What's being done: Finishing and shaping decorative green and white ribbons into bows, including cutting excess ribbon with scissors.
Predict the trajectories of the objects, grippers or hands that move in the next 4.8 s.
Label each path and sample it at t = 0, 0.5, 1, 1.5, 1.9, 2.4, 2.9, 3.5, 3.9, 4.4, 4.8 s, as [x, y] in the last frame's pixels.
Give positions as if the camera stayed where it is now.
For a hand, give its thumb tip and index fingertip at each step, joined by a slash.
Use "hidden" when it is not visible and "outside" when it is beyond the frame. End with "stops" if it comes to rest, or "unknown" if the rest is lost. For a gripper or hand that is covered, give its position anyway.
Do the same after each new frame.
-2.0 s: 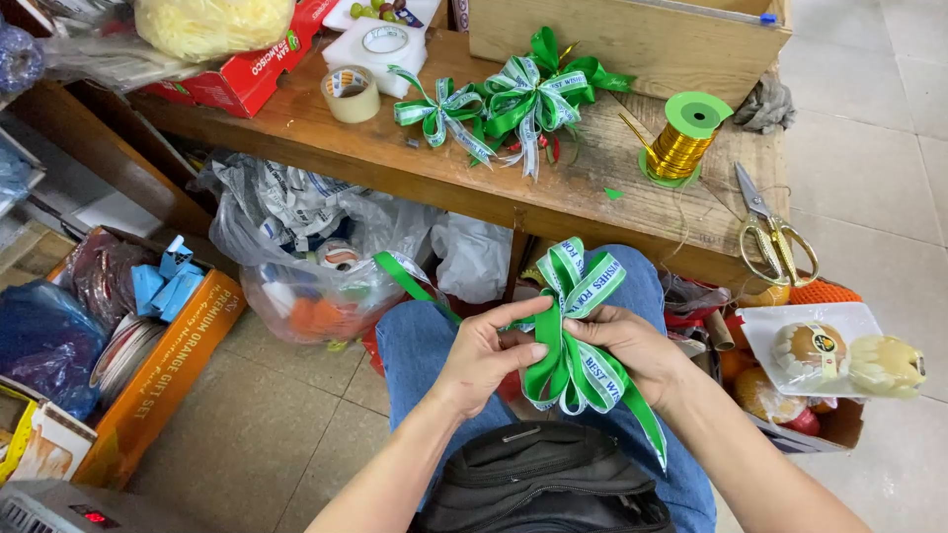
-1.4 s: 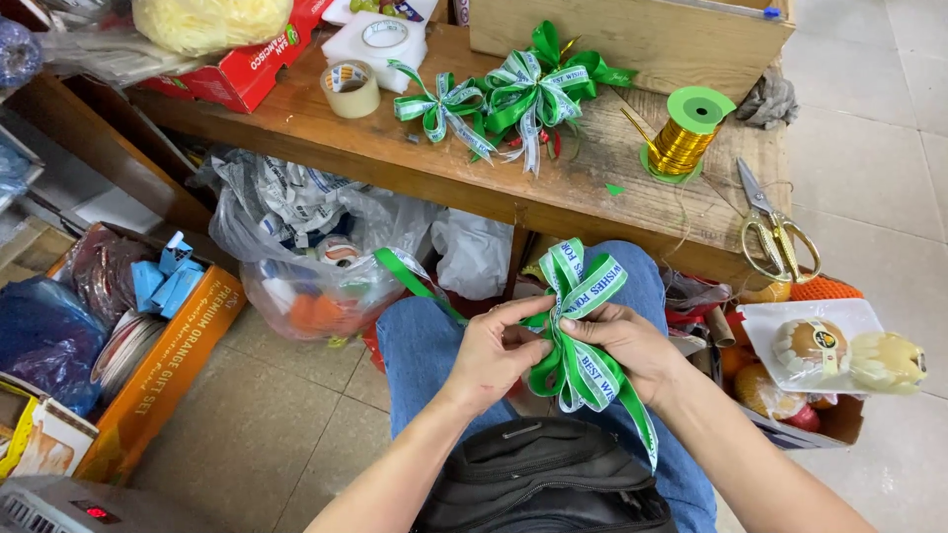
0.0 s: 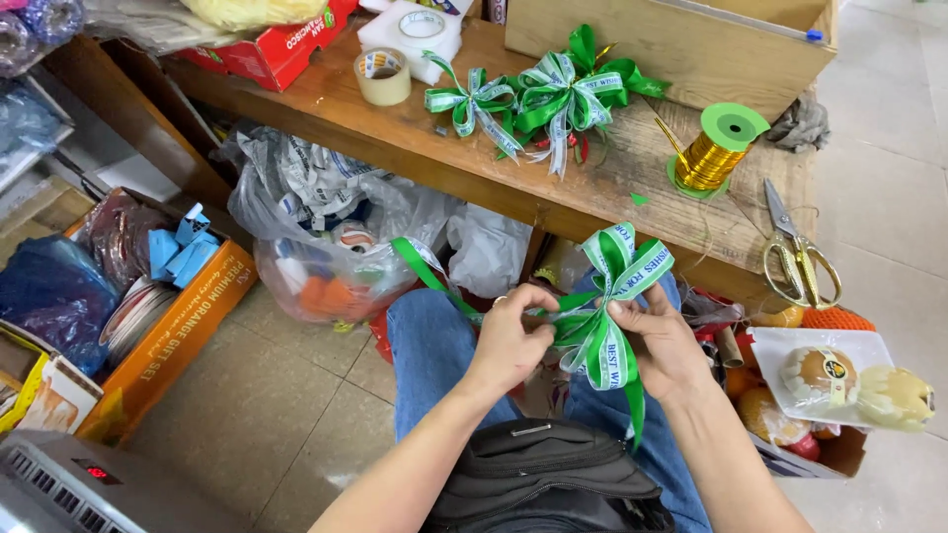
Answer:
green and white ribbon bow: [607, 305] [586, 307] [579, 305] [576, 307] [588, 290] [490, 202] [557, 178] [534, 175] [523, 170] [527, 170] [518, 171]
gold-handled scissors: [794, 249] [794, 249] [794, 249] [794, 249] [794, 249] [794, 249] [794, 249] [791, 234] [809, 263] [680, 233] [675, 243]
green spool of gold twist tie: [717, 151] [717, 151] [717, 151] [717, 151] [717, 151] [717, 151] [717, 152] [699, 162] stops
piece of gold twist tie: hidden hidden hidden hidden hidden hidden [637, 167] [613, 183] [601, 172] [602, 172] [574, 186]
left hand: [548, 327]/[555, 305] [579, 307]/[578, 294] [582, 308]/[568, 294] [578, 306]/[568, 296] [585, 297]/[580, 294] [494, 193]/[497, 200] [559, 170]/[573, 178] [534, 169]/[540, 174] [523, 163]/[526, 168] [526, 163]/[532, 169] [515, 168]/[522, 172]
right hand: [605, 304]/[620, 277] [584, 310]/[610, 284] [576, 305]/[604, 281] [579, 303]/[606, 269] [606, 283]/[619, 256] [685, 168]/[714, 146] [657, 177]/[654, 170] [780, 249]/[813, 231] [810, 274]/[795, 270] [703, 228]/[658, 242] [674, 255]/[666, 245]

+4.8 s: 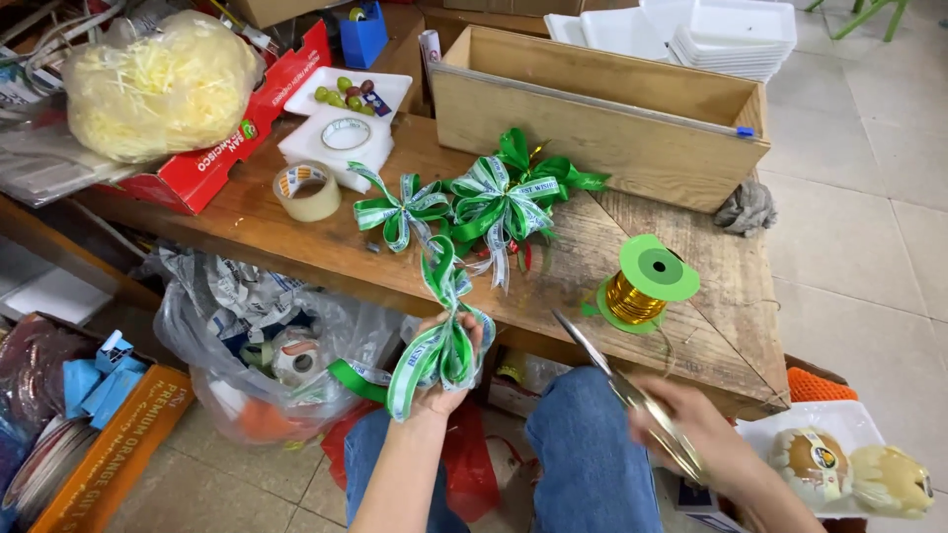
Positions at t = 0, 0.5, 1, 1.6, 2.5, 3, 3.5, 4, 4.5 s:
green and white ribbon bow: [447, 317] [441, 369] [429, 407] [458, 425] [460, 426] [476, 442] [482, 438] [482, 436] [492, 455]
gold-handled scissors: [628, 391] [724, 321] stops
piece of gold twist tie: [511, 329] [509, 355] [531, 419] [469, 411] [478, 423] [482, 425] [487, 428] [507, 420] [525, 443]
left hand: [444, 313]/[452, 317] [443, 362]/[450, 364] [429, 403]/[425, 399] [463, 426]/[457, 416] [465, 427]/[456, 418] [478, 431]/[468, 423] [474, 429]/[482, 422] [486, 424]/[493, 409] [503, 442]/[510, 424]
right hand: [629, 411]/[621, 383] [691, 351]/[710, 334] [603, 389]/[597, 400] [502, 407]/[489, 404] [503, 434]/[492, 420] [482, 430]/[471, 424] [500, 427]/[488, 417] [547, 419]/[541, 397] [529, 451]/[512, 447]

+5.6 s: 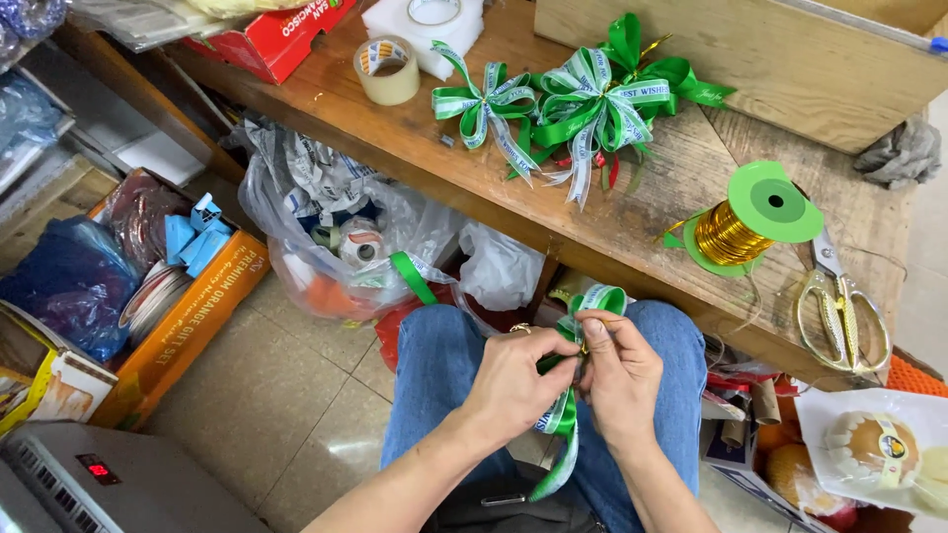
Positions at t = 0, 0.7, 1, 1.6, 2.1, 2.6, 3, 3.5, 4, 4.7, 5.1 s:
green and white ribbon bow: [578, 355] [579, 340] [575, 338] [577, 337] [580, 337] [580, 343] [585, 338] [580, 333] [577, 353] [581, 351] [596, 334]
piece of gold twist tie: [584, 348] [585, 338] [580, 336] [578, 337] [585, 349] [591, 339] [598, 344] [585, 349] [587, 357] [588, 366] [596, 370]
left hand: [571, 361]/[577, 355] [570, 348]/[573, 347] [562, 341]/[566, 339] [565, 344]/[568, 344] [577, 341]/[574, 338] [582, 347]/[577, 337] [575, 349]/[583, 340] [564, 343]/[565, 342] [571, 355]/[547, 354] [574, 354]/[547, 358] [573, 361]/[571, 374]
right hand: [590, 322]/[576, 321] [589, 353]/[596, 332] [602, 360]/[602, 341] [580, 343]/[583, 325] [596, 344]/[589, 334] [600, 343]/[604, 337] [596, 343]/[597, 340] [596, 339]/[590, 333] [586, 363]/[589, 352] [590, 363]/[595, 351] [603, 365]/[595, 369]

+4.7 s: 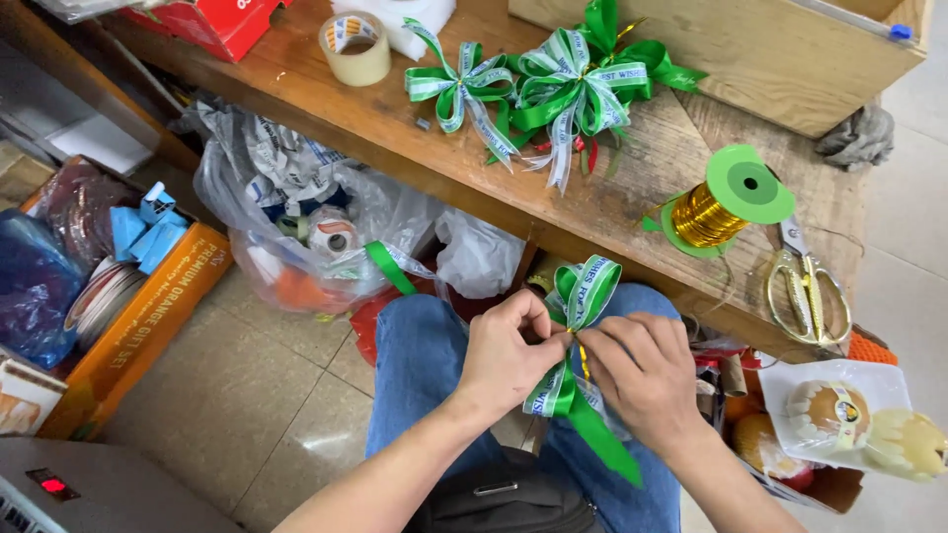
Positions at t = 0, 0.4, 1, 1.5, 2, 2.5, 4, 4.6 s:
green and white ribbon bow: [573, 335] [586, 317] [579, 334] [582, 327] [589, 332] [578, 317] [608, 340] [606, 313]
piece of gold twist tie: [581, 349] [587, 352] [588, 344] [584, 335] [598, 325] [602, 296] [612, 342] [611, 312]
left hand: [566, 338]/[540, 342] [565, 345]/[565, 358] [569, 338]/[545, 348] [570, 334]/[546, 346] [577, 328]/[558, 328] [579, 341]/[568, 329] [619, 327]/[612, 310] [594, 301]/[590, 284]
right hand: [583, 346]/[588, 334] [592, 347]/[585, 351] [592, 346]/[596, 339] [587, 348]/[603, 325] [605, 337]/[594, 338] [665, 316]/[656, 304] [646, 296]/[647, 278] [645, 323]/[654, 274]

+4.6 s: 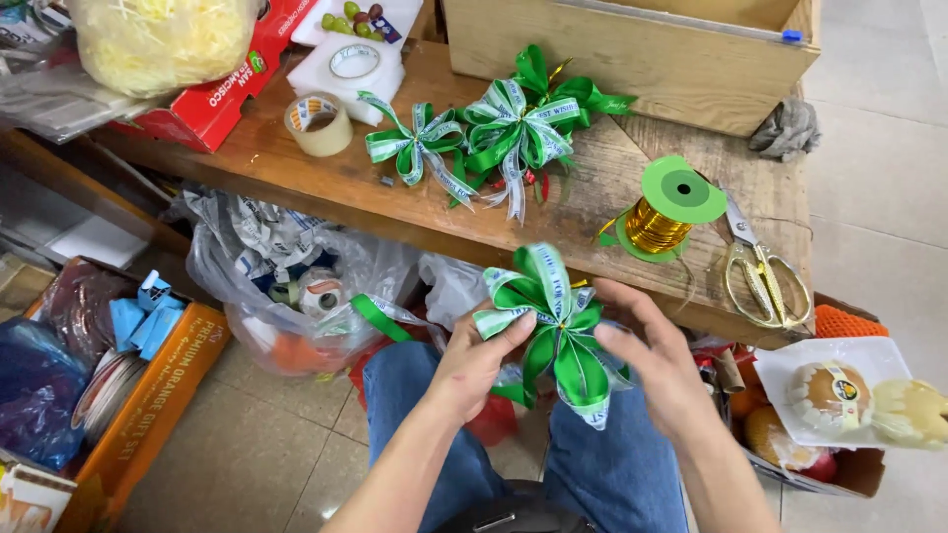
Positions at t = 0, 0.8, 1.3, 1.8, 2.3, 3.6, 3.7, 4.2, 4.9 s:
green and white ribbon bow: [557, 327] [553, 368] [547, 363] [550, 355] [633, 316] [562, 283] [555, 289] [539, 348] [541, 340]
piece of gold twist tie: [561, 326] [555, 368] [563, 366] [570, 356] [624, 310] [564, 290] [557, 292] [540, 354] hidden
left hand: [544, 318]/[540, 302] [566, 383]/[548, 348] [556, 367]/[528, 365] [556, 356]/[546, 345] [563, 368]/[551, 313] [533, 281]/[524, 221] [532, 275]/[524, 254] [542, 363]/[533, 336] [540, 365]/[525, 348]
right hand: [593, 331]/[597, 284] [569, 346]/[558, 331] [580, 368]/[580, 372] [590, 362]/[584, 361] [637, 332]/[636, 304] [579, 296]/[576, 289] [571, 300]/[574, 293] [574, 303]/[577, 314] [562, 317]/[561, 318]

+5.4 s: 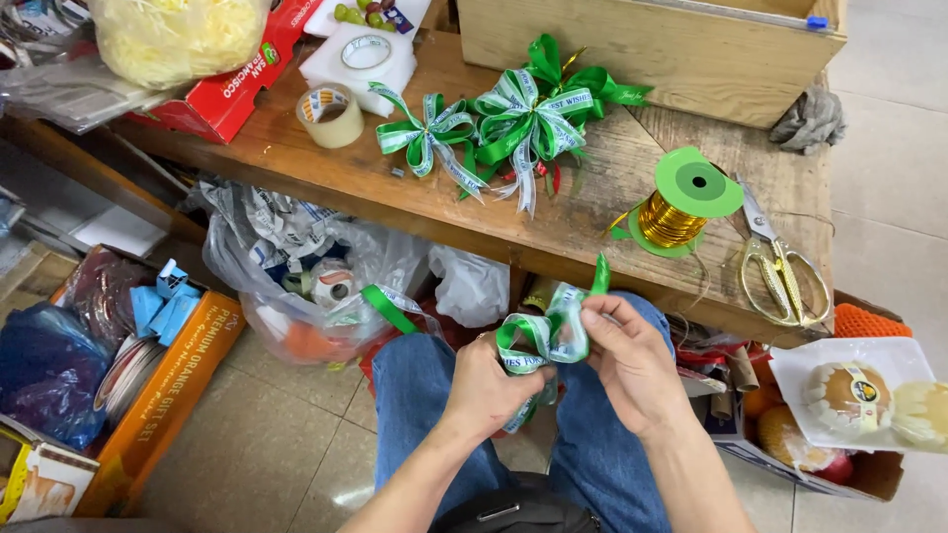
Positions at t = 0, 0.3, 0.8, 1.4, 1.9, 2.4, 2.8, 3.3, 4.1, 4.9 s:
green and white ribbon bow: [545, 343] [532, 355] [539, 363] [537, 367] [535, 353] [541, 363] [554, 378] [585, 347] [525, 371] [528, 372]
piece of gold twist tie: hidden hidden [539, 368] [537, 367] [536, 353] [542, 364] [555, 380] [582, 345] [524, 370] [527, 374]
left hand: [554, 370]/[536, 349] [546, 366]/[544, 353] [541, 373]/[541, 352] [535, 354]/[537, 358] [530, 346]/[531, 341] [541, 378]/[539, 350] [546, 389]/[548, 360] [517, 366]/[522, 336] [487, 352]/[496, 357] [520, 395]/[518, 379]
right hand: [583, 309]/[580, 306] [596, 325]/[601, 275] [595, 340]/[578, 295] [604, 328]/[593, 309] [623, 343]/[614, 332] [573, 371]/[564, 361] [587, 359]/[582, 370] [591, 339]/[584, 327] [525, 363]/[521, 367] [532, 373]/[525, 363]

